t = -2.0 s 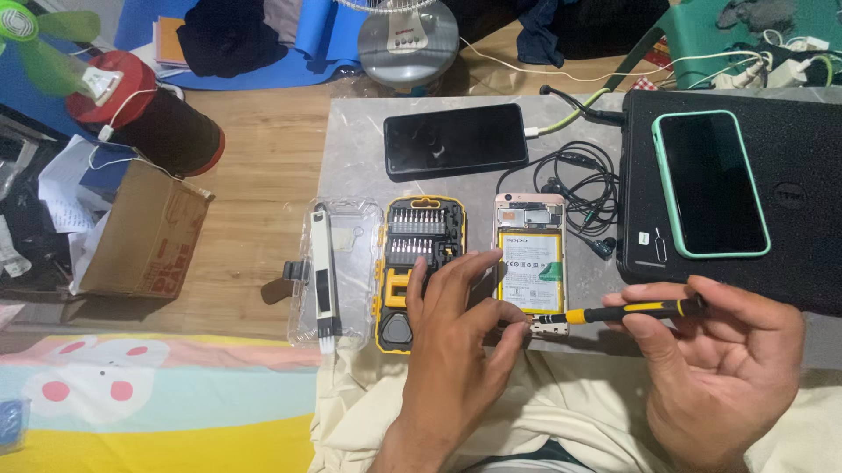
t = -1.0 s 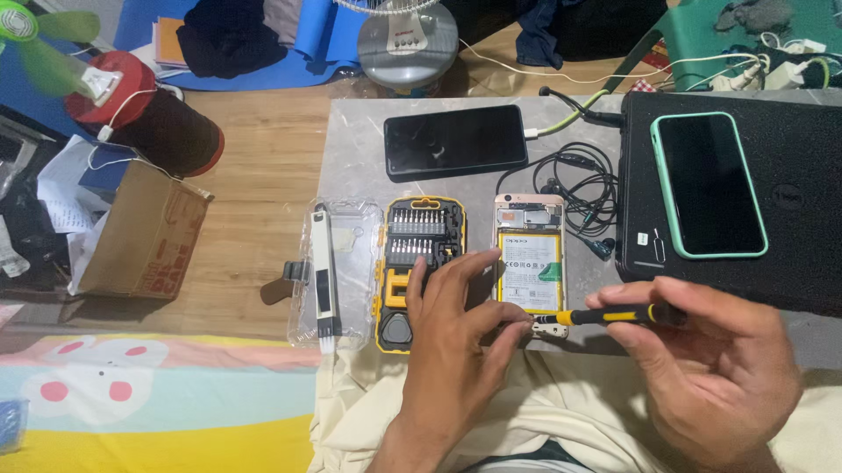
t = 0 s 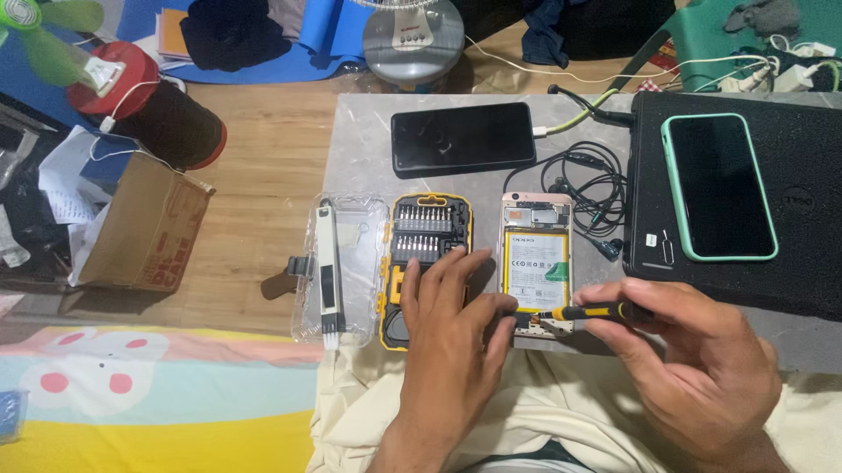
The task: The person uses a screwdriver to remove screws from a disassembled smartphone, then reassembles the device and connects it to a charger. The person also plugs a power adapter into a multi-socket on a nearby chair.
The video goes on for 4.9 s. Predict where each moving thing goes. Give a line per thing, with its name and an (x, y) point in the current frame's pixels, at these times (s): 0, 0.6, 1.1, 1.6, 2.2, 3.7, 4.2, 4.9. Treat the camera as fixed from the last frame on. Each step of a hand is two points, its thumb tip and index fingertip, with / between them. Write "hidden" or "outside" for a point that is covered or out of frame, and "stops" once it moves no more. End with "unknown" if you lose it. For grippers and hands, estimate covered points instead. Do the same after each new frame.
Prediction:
black and yellow screwdriver: (592, 311) (587, 310) (581, 303) (571, 305) (560, 305) (568, 304) (569, 310) (575, 313)
right hand: (597, 330)/(637, 279) (590, 328)/(624, 275) (582, 320)/(613, 268) (574, 321)/(593, 271) (561, 323)/(575, 278) (558, 329)/(592, 282) (554, 322)/(595, 283) (557, 320)/(607, 284)

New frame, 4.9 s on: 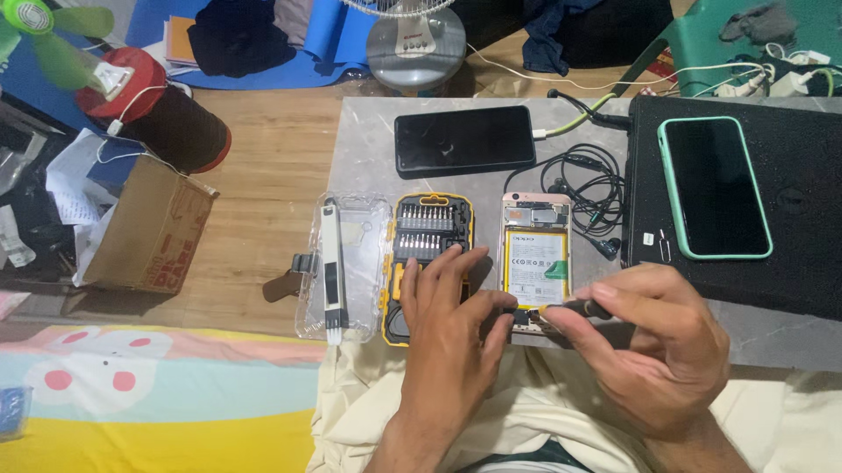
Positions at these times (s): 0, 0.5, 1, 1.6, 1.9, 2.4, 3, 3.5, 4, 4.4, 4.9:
black and yellow screwdriver: (574, 309) (563, 298) (572, 298) (567, 303) (570, 303) (566, 300) (566, 302) (560, 302) (550, 312) (556, 310) (557, 305)
left hand: (508, 323)/(508, 304) (509, 324)/(509, 307) (509, 323)/(512, 304) (513, 327)/(514, 301) (511, 326)/(512, 302) (507, 323)/(506, 295) (510, 318)/(505, 289) stops
right hand: (557, 316)/(605, 280) (565, 318)/(595, 281) (583, 305)/(605, 277) (556, 317)/(587, 284) (561, 317)/(589, 281) (555, 326)/(589, 283) (542, 316)/(582, 278) (564, 319)/(588, 286) (546, 333)/(563, 293) (533, 325)/(568, 280) (554, 327)/(577, 282)

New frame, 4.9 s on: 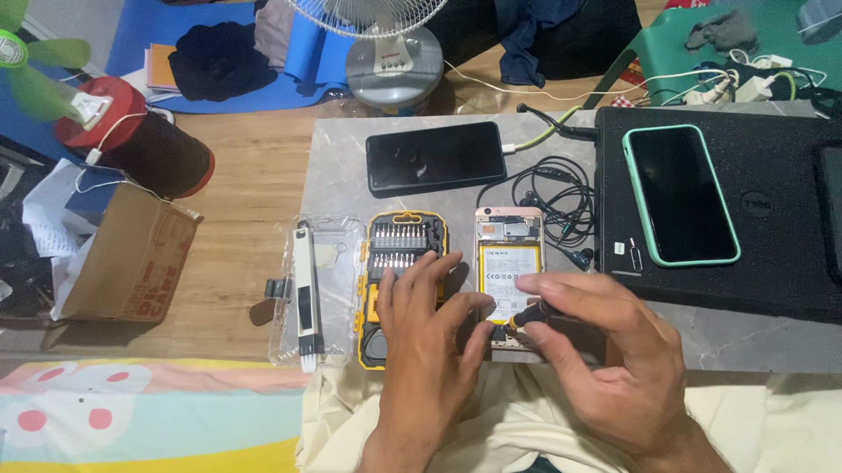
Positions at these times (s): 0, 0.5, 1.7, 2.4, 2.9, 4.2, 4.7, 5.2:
black and yellow screwdriver: (529, 315) (537, 319) (543, 311) (549, 316) (540, 315) (536, 307) (534, 313) (523, 320)
right hand: (528, 338)/(546, 292) (521, 336)/(548, 294) (549, 331)/(553, 280) (528, 331)/(540, 301) (524, 330)/(538, 305) (520, 337)/(540, 259) (526, 340)/(536, 285) (526, 339)/(530, 306)

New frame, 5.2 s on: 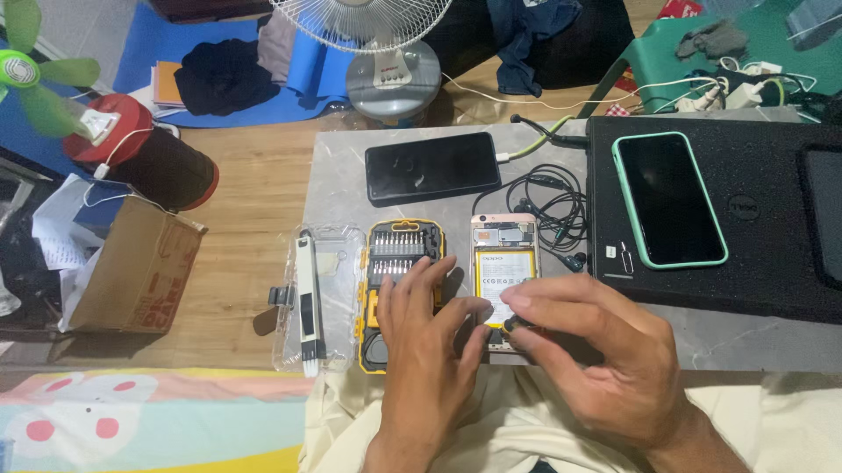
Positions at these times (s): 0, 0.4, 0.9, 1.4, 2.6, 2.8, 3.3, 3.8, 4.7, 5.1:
black and yellow screwdriver: (516, 323) (523, 317) (515, 324) (513, 322) (531, 311) (578, 299) (638, 299) (638, 289) (637, 275) (599, 294)
disassembled pink smartphone: (507, 282) (507, 282) (507, 282) (507, 282) (507, 282) (507, 282) (511, 281) (517, 276) (512, 271) (531, 274)
left hand: (484, 332)/(481, 306) (484, 332)/(481, 306) (485, 332)/(482, 306) (486, 332)/(483, 306) (494, 330)/(489, 303) (492, 330)/(487, 301) (564, 321)/(489, 237) (560, 300)/(483, 204) (536, 304)/(446, 210) (561, 308)/(477, 212)
right hand: (519, 342)/(522, 309) (519, 332)/(530, 298) (508, 345)/(522, 312) (504, 342)/(517, 308) (509, 332)/(528, 298) (577, 314)/(608, 270) (656, 305)/(699, 273) (653, 295)/(692, 264) (654, 295)/(697, 295) (620, 311)/(654, 301)

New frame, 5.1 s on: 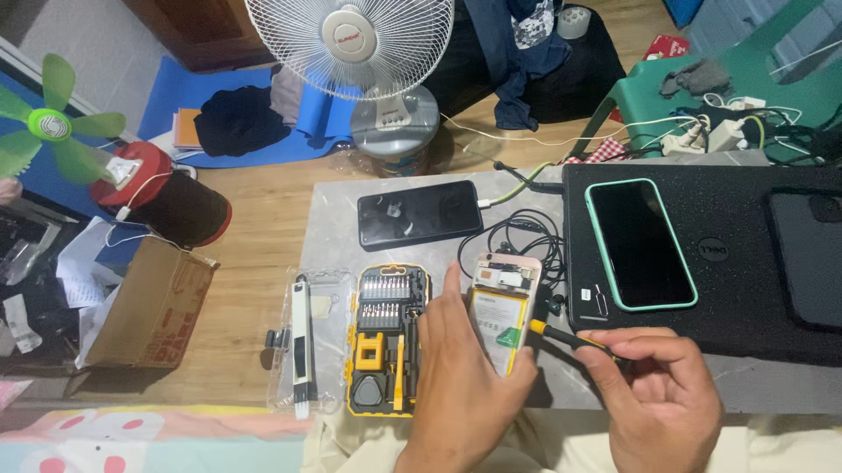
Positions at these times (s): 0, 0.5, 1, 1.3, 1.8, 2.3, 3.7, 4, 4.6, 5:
black and yellow screwdriver: (568, 339) (564, 336) (575, 327) (525, 336) (458, 335) (440, 337) (445, 299) (504, 264) (413, 353) (437, 335)
disassembled pink smartphone: (500, 321) (489, 329) (481, 330) (474, 327) stops
left hand: (527, 356)/(445, 263) (521, 358)/(450, 271) (521, 362)/(455, 283) (488, 356)/(466, 297) (449, 358)/(445, 335) (431, 352)/(425, 327) (407, 339)/(405, 337) (368, 332)/(368, 325) (375, 326)/(372, 323) (376, 330)/(373, 326)
right hand: (590, 356)/(619, 347) (578, 350)/(602, 337) (601, 347)/(628, 337) (564, 351)/(596, 331) (531, 326)/(527, 286) (493, 335)/(493, 293) (511, 292)/(532, 255) (561, 270)/(584, 238) (452, 407)/(434, 389) (477, 342)/(483, 299)

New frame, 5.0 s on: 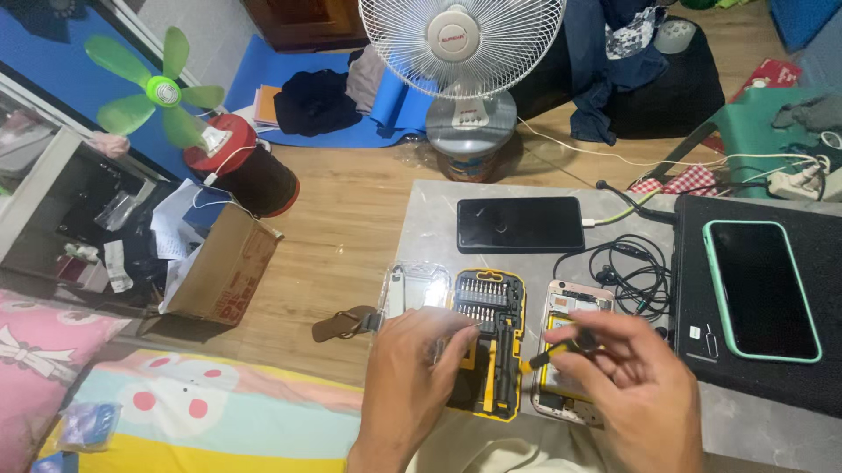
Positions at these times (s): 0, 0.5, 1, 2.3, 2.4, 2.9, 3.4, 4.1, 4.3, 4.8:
black and yellow screwdriver: (555, 352) (500, 373) (500, 373) (500, 373) (500, 373) (500, 373) (510, 365) (498, 366) stops
left hand: (470, 333)/(465, 329) (474, 346)/(467, 341) (498, 396)/(493, 381) (501, 399)/(499, 396) (502, 399)/(496, 393) (473, 353)/(468, 348) (473, 336)/(466, 331) (489, 358)/(481, 355) (490, 360)/(482, 359) (486, 342)/(481, 338)
right hand: (566, 360)/(577, 317) (511, 338)/(514, 312) (514, 331)/(510, 306) (510, 335)/(514, 316) (509, 334)/(515, 315) (497, 331)/(513, 321) (519, 408)/(520, 380) (500, 431)/(491, 405) (495, 436)/(491, 408) (497, 418)/(496, 374)

